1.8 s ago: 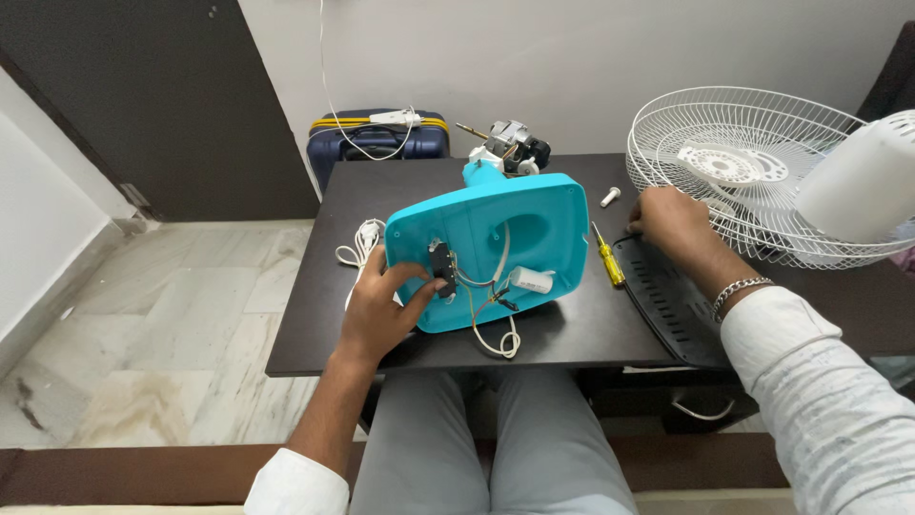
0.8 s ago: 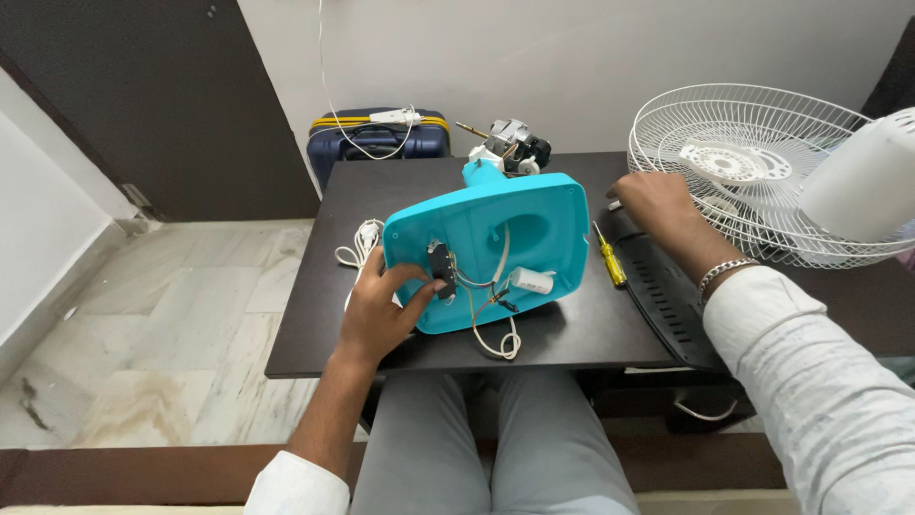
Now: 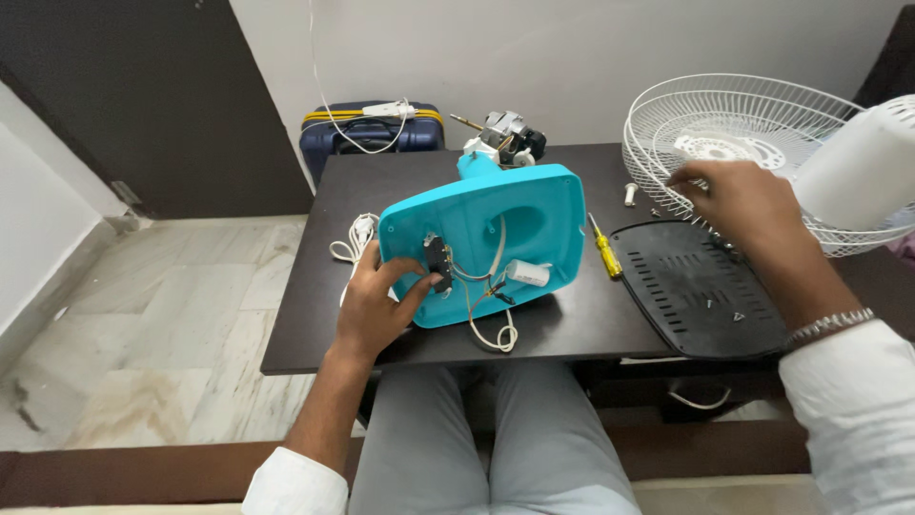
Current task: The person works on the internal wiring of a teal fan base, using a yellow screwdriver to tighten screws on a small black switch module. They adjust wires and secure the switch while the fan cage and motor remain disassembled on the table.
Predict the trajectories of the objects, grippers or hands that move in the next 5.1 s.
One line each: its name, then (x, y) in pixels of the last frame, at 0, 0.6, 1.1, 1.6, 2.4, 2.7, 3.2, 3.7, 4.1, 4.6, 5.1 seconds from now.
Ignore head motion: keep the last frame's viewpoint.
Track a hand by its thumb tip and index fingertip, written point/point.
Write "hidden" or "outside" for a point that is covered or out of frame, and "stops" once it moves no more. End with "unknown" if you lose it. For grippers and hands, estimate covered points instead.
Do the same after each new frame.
small metal screw: (709, 303) (705, 307) (702, 305) (615, 287) (439, 250) (438, 250) (437, 248) (436, 247) (433, 244) (418, 240) (438, 238)
left hand: (438, 281)/(421, 270) (439, 282)/(420, 271) (436, 282)/(419, 270) (436, 282)/(420, 264) (431, 278)/(417, 256) (426, 266)/(414, 253) (426, 267)/(416, 254) (425, 258)/(413, 251) (424, 260)/(412, 249) (425, 264)/(416, 251) (427, 261)/(420, 250)
right hand: (681, 195)/(676, 185) (703, 306)/(707, 295) (704, 309)/(703, 302) (633, 261)/(626, 238) (450, 262)/(447, 245) (449, 260)/(449, 250) (449, 262)/(445, 253) (446, 262)/(441, 252) (446, 259)/(443, 248) (433, 254)/(422, 238) (447, 248)/(446, 232)

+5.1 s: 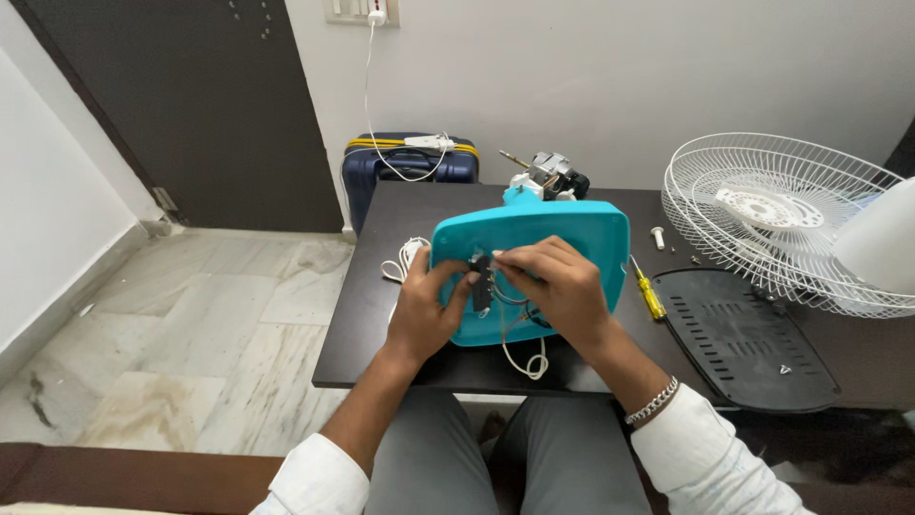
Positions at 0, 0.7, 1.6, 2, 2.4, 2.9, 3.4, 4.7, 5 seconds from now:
small metal screw: (493, 257) (480, 251) (478, 250) (478, 256) (476, 253) (467, 250) (467, 253) (473, 243) (475, 242)
right hand: (498, 268)/(500, 253) (487, 267)/(484, 252) (484, 263)/(482, 250) (486, 268)/(487, 255) (483, 266)/(480, 252) (478, 264)/(469, 248) (477, 265)/(466, 252) (481, 260)/(478, 242) (481, 256)/(481, 242)

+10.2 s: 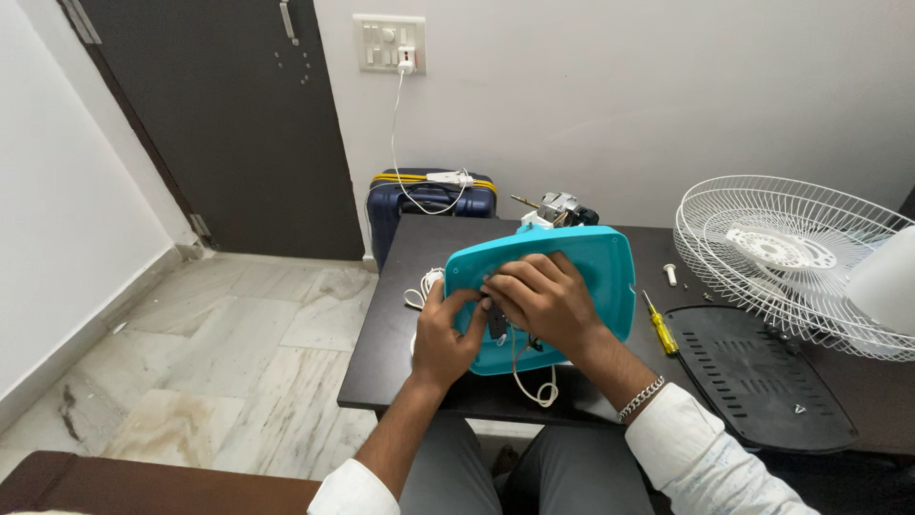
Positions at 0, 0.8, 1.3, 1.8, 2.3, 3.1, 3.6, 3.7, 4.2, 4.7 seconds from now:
right hand: (488, 294)/(491, 283) (496, 294)/(488, 287) (501, 302)/(493, 294) stops

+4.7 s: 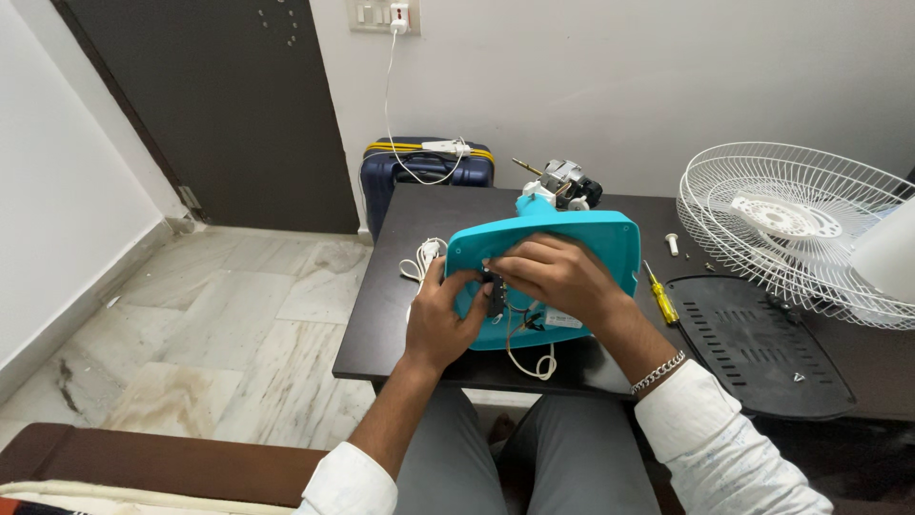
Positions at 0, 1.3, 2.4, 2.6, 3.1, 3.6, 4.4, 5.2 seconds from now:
left hand: (489, 287)/(481, 277) (491, 285)/(484, 277) (491, 286)/(483, 276) (491, 286)/(482, 276) (491, 285)/(482, 277) (490, 284)/(482, 276) (489, 286)/(479, 276) (492, 313)/(480, 260)

